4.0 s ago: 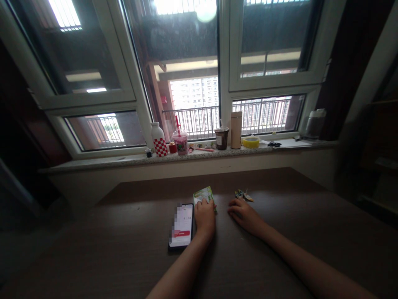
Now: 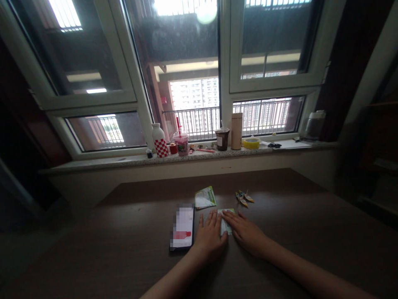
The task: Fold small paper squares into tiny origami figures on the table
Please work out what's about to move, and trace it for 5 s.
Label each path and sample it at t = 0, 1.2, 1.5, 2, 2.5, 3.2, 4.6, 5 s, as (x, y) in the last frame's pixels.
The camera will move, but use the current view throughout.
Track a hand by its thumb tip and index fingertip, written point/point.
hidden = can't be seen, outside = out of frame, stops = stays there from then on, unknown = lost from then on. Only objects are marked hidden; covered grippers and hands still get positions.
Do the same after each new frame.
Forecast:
left hand: (227, 231)/(222, 214) (229, 230)/(222, 214) (229, 230)/(220, 213) (226, 230)/(220, 212) (228, 230)/(223, 214) (224, 224)/(224, 219) stops
right hand: (233, 230)/(221, 216) (228, 231)/(222, 216) (228, 231)/(222, 215) (229, 230)/(227, 212) (229, 231)/(223, 215) (230, 224)/(225, 221) (232, 220)/(230, 218) (233, 223)/(227, 224)

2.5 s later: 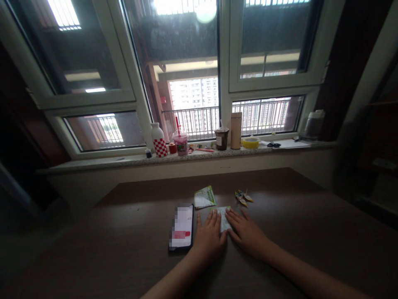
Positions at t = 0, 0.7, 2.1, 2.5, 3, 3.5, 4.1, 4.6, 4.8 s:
left hand: (227, 230)/(222, 214) (223, 224)/(224, 218) (221, 225)/(225, 221) (221, 225)/(224, 219) (226, 227)/(229, 224) (222, 227)/(226, 225) (220, 226)/(225, 223) (221, 225)/(222, 220) (221, 225)/(222, 220)
right hand: (229, 231)/(222, 215) (229, 224)/(224, 220) (231, 219)/(229, 218) (232, 223)/(226, 223) (232, 219)/(228, 214) (234, 220)/(226, 211) (233, 221)/(224, 212) (232, 223)/(224, 216) (231, 222)/(225, 216)

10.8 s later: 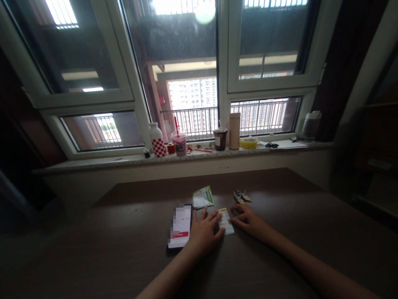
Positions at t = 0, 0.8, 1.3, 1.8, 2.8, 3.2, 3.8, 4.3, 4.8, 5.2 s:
right hand: (231, 220)/(230, 224) (231, 215)/(225, 208) (231, 214)/(227, 210) (229, 217)/(229, 214) (234, 236)/(229, 213) (231, 221)/(233, 223) (231, 214)/(226, 212) (231, 214)/(226, 207) (229, 217)/(226, 213) (230, 222)/(226, 212)

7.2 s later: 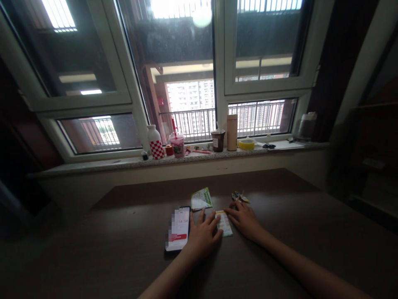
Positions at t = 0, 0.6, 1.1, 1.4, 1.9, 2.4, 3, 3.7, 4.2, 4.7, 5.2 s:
right hand: (230, 216)/(224, 210) (228, 218)/(225, 214) (230, 228)/(225, 214) (233, 236)/(226, 215) (231, 224)/(232, 227) (230, 227)/(231, 228) (229, 216)/(226, 214) (229, 219)/(224, 215) (228, 225)/(224, 215) (233, 236)/(225, 216) (230, 225)/(230, 226)

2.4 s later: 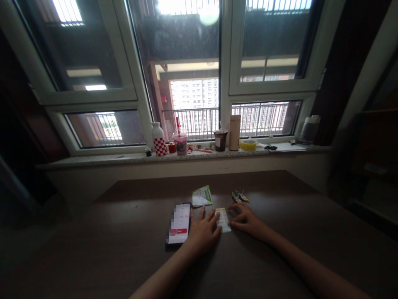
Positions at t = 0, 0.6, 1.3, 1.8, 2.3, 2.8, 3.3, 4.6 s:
right hand: (230, 224)/(230, 225) (229, 214)/(225, 212) (228, 216)/(224, 212) (228, 222)/(224, 212) (232, 233)/(225, 214) (230, 222)/(229, 223) (229, 214)/(225, 211) (228, 219)/(226, 213)

